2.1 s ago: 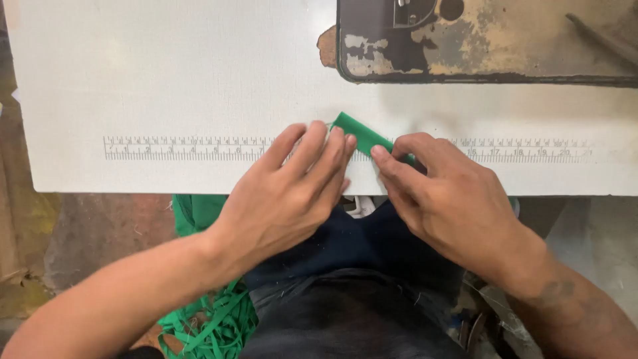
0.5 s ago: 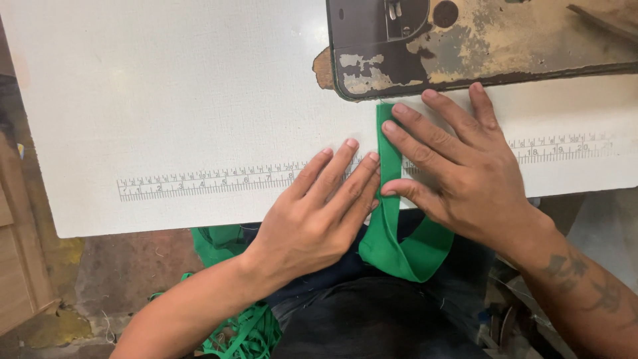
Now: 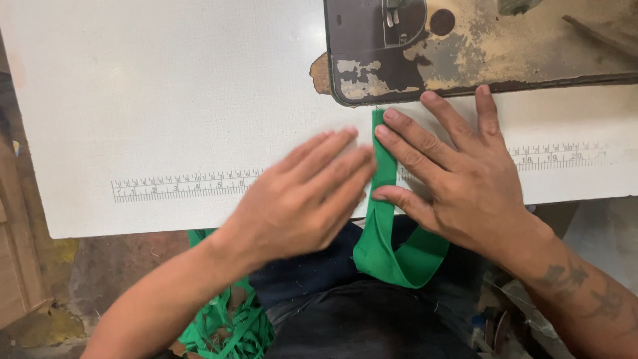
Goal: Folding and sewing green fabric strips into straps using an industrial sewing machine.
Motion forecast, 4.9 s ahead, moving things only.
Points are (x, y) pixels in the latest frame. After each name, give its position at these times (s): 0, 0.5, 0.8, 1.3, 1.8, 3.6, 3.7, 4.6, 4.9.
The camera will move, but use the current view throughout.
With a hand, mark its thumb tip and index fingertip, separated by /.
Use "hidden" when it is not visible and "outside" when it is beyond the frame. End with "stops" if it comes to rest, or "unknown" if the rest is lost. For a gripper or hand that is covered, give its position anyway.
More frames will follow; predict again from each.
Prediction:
green fabric strip: (383, 199) (387, 186) (402, 129) (399, 135) (399, 138) (402, 124) (401, 119) (400, 175) (403, 175)
left hand: (368, 200)/(377, 170) (379, 196)/(394, 131) (387, 126)/(399, 59) (388, 180)/(398, 91) (389, 164)/(399, 90) (391, 133)/(403, 56) (389, 131)/(398, 58) (378, 248)/(368, 224) (389, 252)/(395, 236)
right hand: (371, 196)/(375, 127) (376, 180)/(384, 106) (403, 102)/(397, 33) (429, 11)/(413, 2) (417, 74)/(411, 45) outside/(438, 4) (454, 37)/(467, 40) (410, 271)/(429, 265) (412, 279)/(426, 274)

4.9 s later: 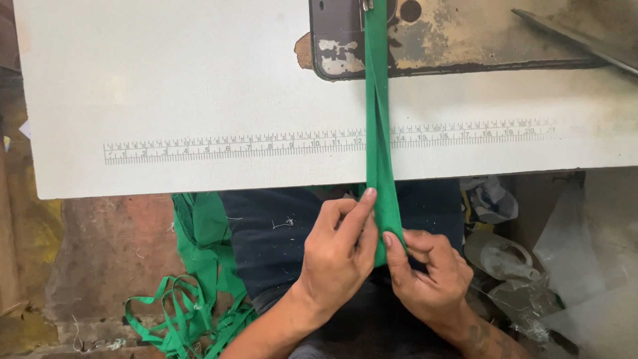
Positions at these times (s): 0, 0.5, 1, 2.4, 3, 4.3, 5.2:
green fabric strip: (379, 140) (379, 135) (379, 135) (381, 111) (381, 99) (375, 135) (380, 127)
left hand: (367, 211)/(370, 190) (372, 207)/(373, 187) (370, 203)/(373, 198) (370, 138)/(381, 112) (370, 85)/(380, 54) (357, 209)/(346, 189) (373, 212)/(379, 198)
right hand: (389, 241)/(401, 236) (402, 206)/(402, 195) (370, 160)/(370, 106) (377, 171)/(373, 121) (372, 134)/(369, 83) (389, 233)/(403, 229) (379, 237)/(387, 240)

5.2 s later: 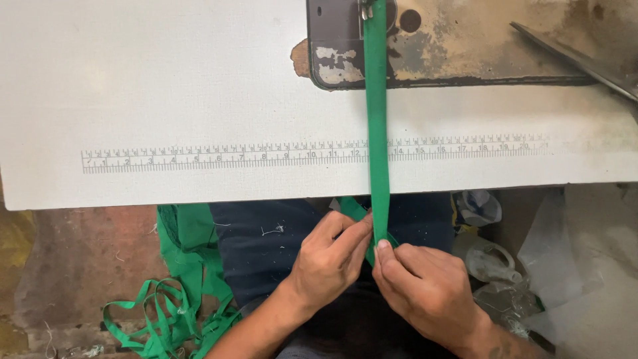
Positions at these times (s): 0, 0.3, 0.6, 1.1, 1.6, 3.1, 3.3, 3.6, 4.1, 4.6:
green fabric strip: (378, 140) (378, 135) (381, 136) (377, 114) (379, 94) (376, 152) (377, 150) (377, 148) (377, 136) (374, 128)
left hand: (369, 226)/(376, 213) (368, 220)/(369, 216) (368, 222)/(373, 212) (367, 184)/(375, 162) (364, 160)/(378, 124) (367, 244)/(369, 230) (366, 241)/(371, 225) (366, 239)/(372, 224) (369, 224)/(359, 243) (368, 221)/(364, 206)
right hand: (376, 254)/(384, 256) (394, 167)/(404, 126) (373, 164)/(371, 108) (374, 181)/(371, 135) (375, 144)/(373, 90) (384, 258)/(397, 253) (376, 257)/(385, 257) (374, 260)/(375, 252) (370, 152)/(368, 87) (375, 183)/(366, 142)

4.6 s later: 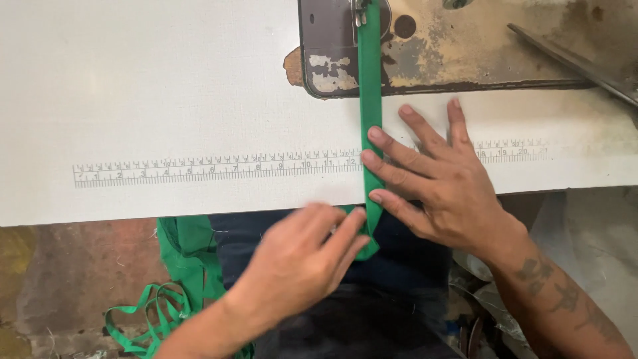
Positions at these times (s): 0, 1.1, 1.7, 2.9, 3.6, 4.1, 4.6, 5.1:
green fabric strip: (371, 140) (373, 99) (368, 143) (374, 168) (377, 149) (373, 126) (370, 113) (369, 98)
left hand: (365, 234)/(362, 219) (357, 140)/(362, 93) (343, 232)/(328, 214) (367, 261)/(370, 251) (373, 248)/(371, 244) (372, 246)/(367, 237) (361, 228)/(365, 175) (355, 164)/(357, 112)
right hand: (373, 194)/(363, 154) (374, 115)/(363, 65) (365, 237)/(382, 207) (381, 283)/(383, 283) (370, 162)/(368, 103) (369, 198)/(364, 146) (372, 193)/(363, 150) (367, 133)/(361, 83)

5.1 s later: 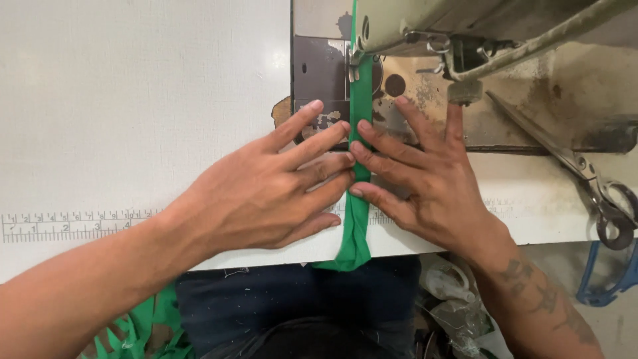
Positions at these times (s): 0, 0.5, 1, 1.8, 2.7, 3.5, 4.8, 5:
green fabric strip: (360, 160) (357, 178) (348, 207) (350, 200) (352, 214) (355, 203) (359, 197) (359, 196)
left hand: (344, 229)/(348, 174) (342, 227)/(342, 179) (322, 295)/(316, 289) (322, 175)/(316, 143) (343, 321)/(337, 308) (321, 318)/(332, 295) (344, 298)/(348, 292) (344, 301)/(350, 286)
right hand: (353, 189)/(353, 145) (376, 198)/(381, 157) (360, 294)/(369, 288) (364, 297)/(372, 296) (363, 314)/(375, 309) (355, 332)/(365, 332) (346, 220)/(351, 154) (352, 263)/(350, 216)

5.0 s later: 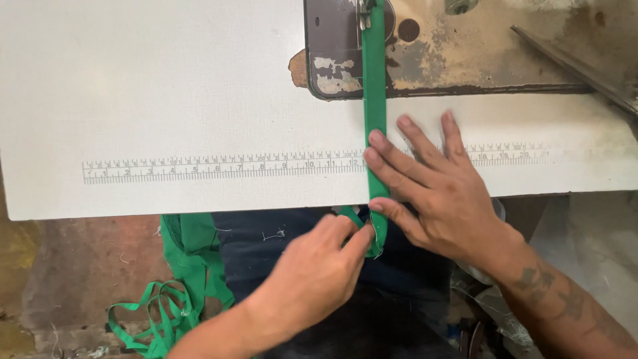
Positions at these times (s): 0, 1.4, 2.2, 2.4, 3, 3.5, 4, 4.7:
green fabric strip: (376, 140) (379, 102) (391, 92) (386, 86) (365, 121) (378, 164) (377, 178) (381, 167)
large metal scissors: (603, 85) (603, 85) outside outside (605, 69) (616, 75) stops
left hand: (362, 237)/(368, 223) outside outside outside (304, 169)/(286, 181) (359, 242)/(350, 229) (360, 255)/(348, 234) (372, 254)/(376, 237)
right hand: (370, 203)/(364, 151) (371, 114)/(361, 66) outside/(483, 23) outside (522, 12)/outside (383, 240)/(392, 232) (387, 260)/(405, 266) (380, 277)/(396, 289)

